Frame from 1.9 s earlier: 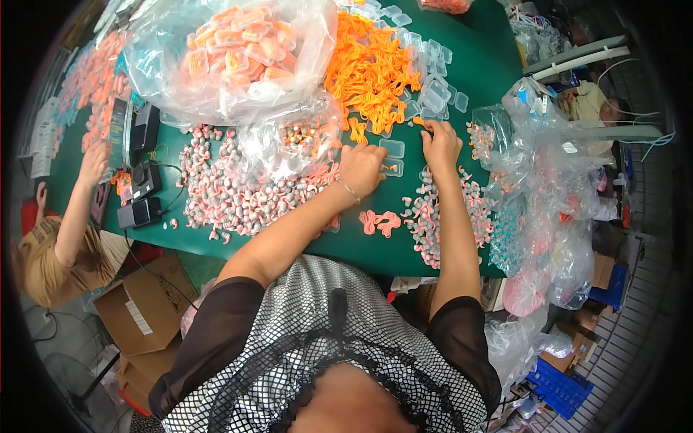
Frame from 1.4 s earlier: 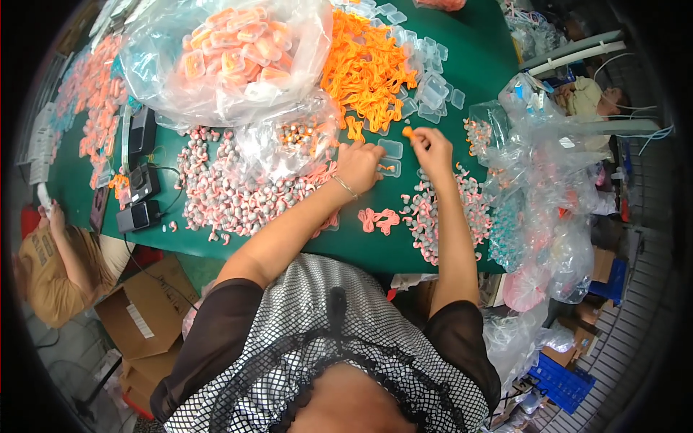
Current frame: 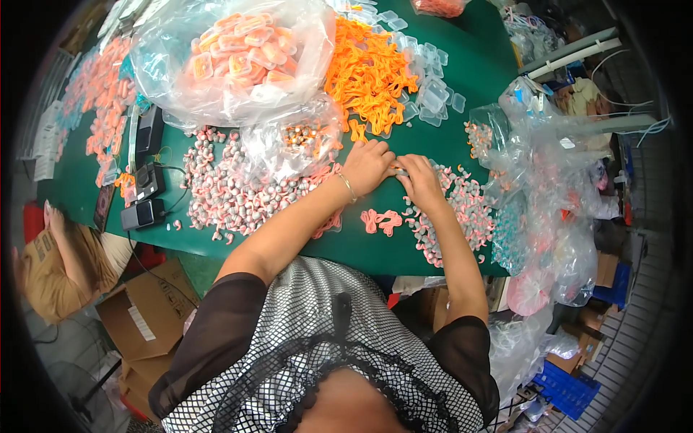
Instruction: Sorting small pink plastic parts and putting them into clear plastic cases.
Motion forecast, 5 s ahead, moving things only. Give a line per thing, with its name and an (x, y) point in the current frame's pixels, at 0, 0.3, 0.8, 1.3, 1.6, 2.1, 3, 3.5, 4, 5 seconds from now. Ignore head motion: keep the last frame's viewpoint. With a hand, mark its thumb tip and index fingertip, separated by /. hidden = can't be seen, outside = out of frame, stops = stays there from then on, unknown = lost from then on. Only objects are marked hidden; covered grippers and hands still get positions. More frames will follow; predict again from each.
clear hinged plastic case: (395, 168) (400, 175) (387, 167) (376, 135) hidden hidden hidden hidden hidden hidden
clear hinged plastic case: hidden hidden hidden hidden hidden (408, 150) (400, 151) (399, 154) (403, 149) (398, 161)
left hand: (393, 173)/(393, 158) (396, 176)/(393, 169) (383, 174)/(378, 163) (372, 142)/(365, 134) (241, 53)/(233, 49) (245, 45)/(242, 36) (328, 144)/(328, 140) (349, 165)/(344, 166) (360, 151)/(360, 149) (359, 160)/(358, 157)
right hand: (400, 176)/(401, 158) (402, 180)/(400, 170) (391, 172)/(391, 161) (408, 124)/(408, 116) (425, 116)/(428, 109) (392, 164)/(395, 160) (405, 140)/(408, 141) (403, 144)/(405, 143) (404, 137)/(406, 139) (459, 127)/(457, 127)

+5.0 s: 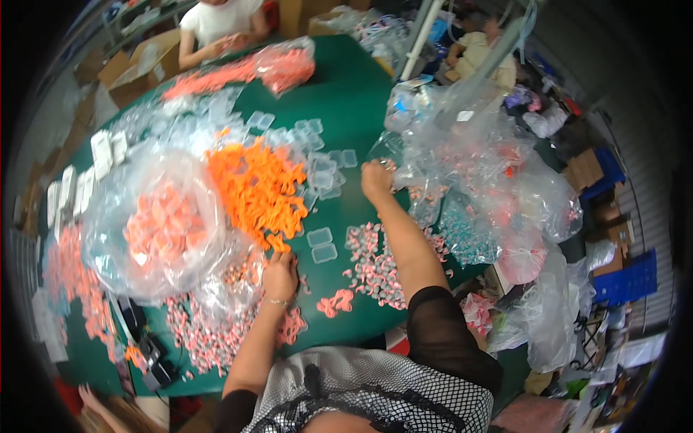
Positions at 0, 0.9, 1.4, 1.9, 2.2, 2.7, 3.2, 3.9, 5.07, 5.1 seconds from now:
orange plastic clip: hidden hidden hidden hidden hidden (312, 201) (329, 245) (326, 250) hidden hidden
small orange and grey earplug: hidden (340, 199) (332, 245) (331, 249) (332, 250) (332, 254) hidden hidden hidden hidden
left hand: (295, 260)/(293, 258) (291, 264)/(289, 261) (318, 252)/(314, 249) (327, 255)/(320, 246) (327, 258)/(319, 242) (326, 262)/(318, 244) (325, 261)/(317, 244) (324, 261)/(316, 246) (155, 222)/(153, 226) (138, 222)/(133, 226)
right hand: (367, 173)/(366, 172) (342, 211)/(340, 209) (334, 247)/(334, 243) (335, 247)/(333, 245) (331, 228)/(328, 225) (316, 202)/(317, 199) (338, 244)/(336, 239) (332, 232)/(327, 222) stops

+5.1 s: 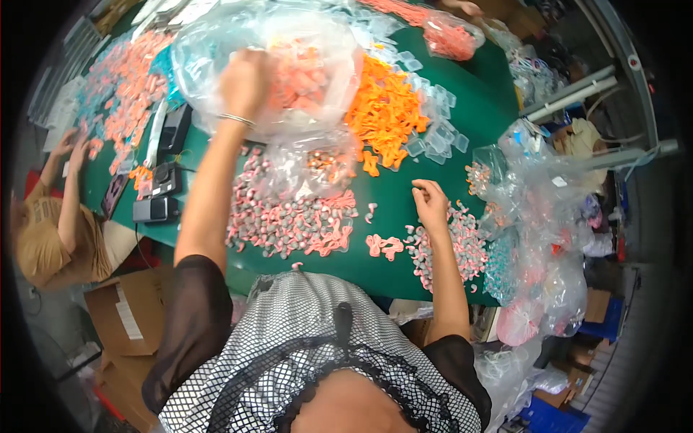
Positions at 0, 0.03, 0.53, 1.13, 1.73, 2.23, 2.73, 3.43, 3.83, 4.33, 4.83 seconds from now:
clear hinged plastic case: hidden hidden hidden (410, 177) (404, 191) stops
small orange and grey earplug: hidden hidden hidden hidden (341, 165) (362, 209) (376, 213) (376, 210) (398, 199) (395, 199) hidden
small orange and grey earplug: hidden hidden hidden hidden hidden hidden (445, 176) (444, 180) (408, 202) (403, 202) hidden
left hand: (281, 65)/(272, 68) (261, 54)/(250, 56) (316, 142)/(320, 136) (322, 160)/(322, 159) (333, 165)/(340, 159) (356, 209)/(364, 206) (373, 214)/(375, 209) (375, 211)/(375, 207) (397, 199)/(395, 194) (394, 202)/(392, 195) (392, 209)/(399, 190)
right hand: (413, 191)/(416, 178) (416, 191)/(418, 181) (423, 157)/(420, 153) (415, 192)/(414, 187) (450, 187)/(449, 183) (462, 172)/(464, 170) (444, 178)/(446, 175) (445, 184)/(447, 180) (407, 204)/(411, 200) (404, 203)/(406, 201) (412, 163)/(416, 160)

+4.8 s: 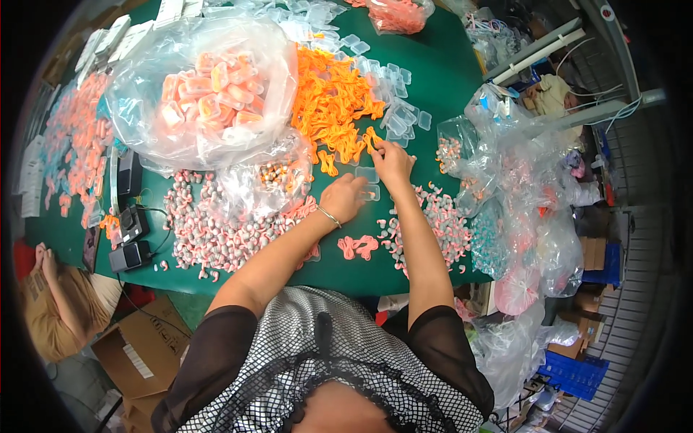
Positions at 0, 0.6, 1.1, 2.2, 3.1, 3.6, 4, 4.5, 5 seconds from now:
clear hinged plastic case: hidden hidden hidden hidden hidden (411, 115) (371, 184) stops
orange plastic clip: (370, 142) (376, 186) (366, 189) hidden hidden hidden hidden hidden hidden
left hand: (361, 202)/(364, 181) (360, 200)/(363, 179) (360, 200)/(361, 178) (368, 188)/(363, 182) (183, 79)/(179, 67) (283, 181)/(286, 173) (290, 169)/(290, 165) (281, 171)/(284, 166) (288, 168)/(289, 163)
right hand: (375, 150)/(378, 145) (384, 188)/(384, 182) (375, 189)/(373, 185) (374, 195)/(372, 182) (393, 123)/(389, 114) (427, 114)/(427, 108) (379, 169)/(382, 169) (416, 158)/(415, 151) (416, 160)/(417, 154)

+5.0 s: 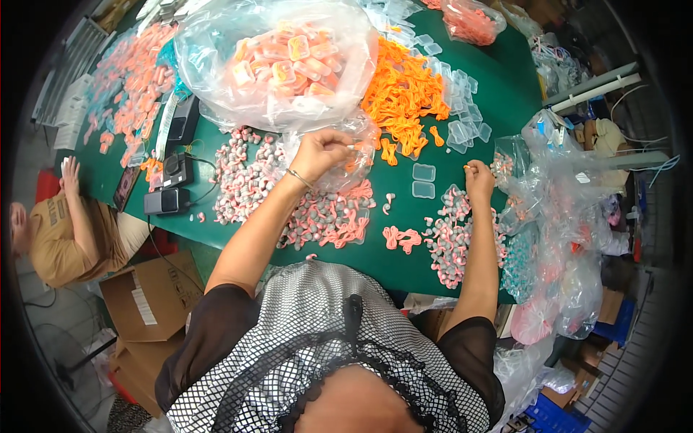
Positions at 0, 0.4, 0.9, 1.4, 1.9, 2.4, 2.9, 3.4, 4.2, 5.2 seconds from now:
orange plastic clip: (435, 135) (435, 135) (435, 135) (435, 135) (425, 186) (422, 188) (419, 191) hidden hidden hidden
small orange and grey earplug: (353, 146) (408, 179) (418, 189) (416, 192) hidden hidden hidden hidden hidden hidden
small orange and grey earplug: (467, 168) (433, 186) (425, 190) (424, 194) hidden hidden hidden hidden hidden hidden
left hand: (350, 149)/(351, 144) (406, 183)/(406, 178) (416, 191)/(417, 188) (412, 199)/(419, 181) (412, 198)/(418, 179) (412, 198)/(418, 178) (413, 198)/(422, 175) (421, 193)/(417, 187) (246, 35)/(238, 37) (371, 165)/(375, 160)
right hand: (468, 169)/(470, 164) (432, 187)/(436, 183) (426, 192)/(428, 188) (433, 144)/(438, 136) (429, 191)/(432, 185) (432, 183)/(432, 174) (430, 192)/(432, 183) (423, 199)/(424, 188) (405, 176)/(413, 176) (438, 178)/(440, 177)

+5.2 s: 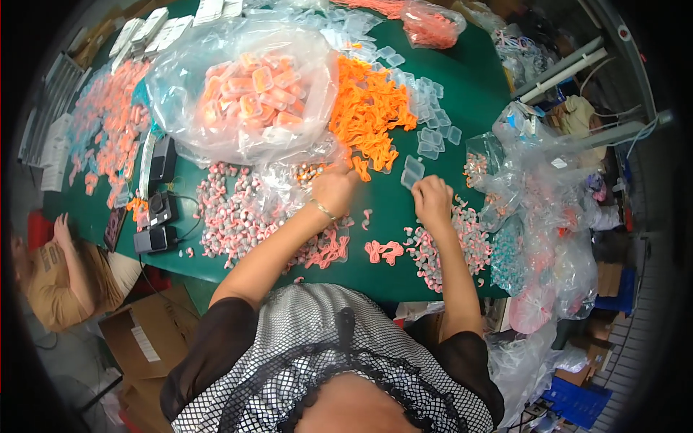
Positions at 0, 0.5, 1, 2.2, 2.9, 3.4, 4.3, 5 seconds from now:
clear hinged plastic case: (412, 173) (403, 190) stops
small orange and grey earplug: hidden hidden hidden (374, 193) (396, 197) hidden hidden hidden
small orange and grey earplug: hidden hidden hidden (442, 178) (402, 199) hidden hidden hidden
left hand: (349, 185)/(353, 180) (323, 174)/(327, 167) (317, 170)/(318, 162) (372, 196)/(373, 191) (396, 200)/(392, 196) (396, 201)/(397, 181) stops
right hand: (416, 189)/(418, 189) (404, 205)/(406, 200) (437, 196)/(438, 193) (444, 179)/(445, 175) (405, 202)/(407, 199) (409, 200)/(407, 196) (410, 179)/(408, 172) (417, 181)/(420, 174)

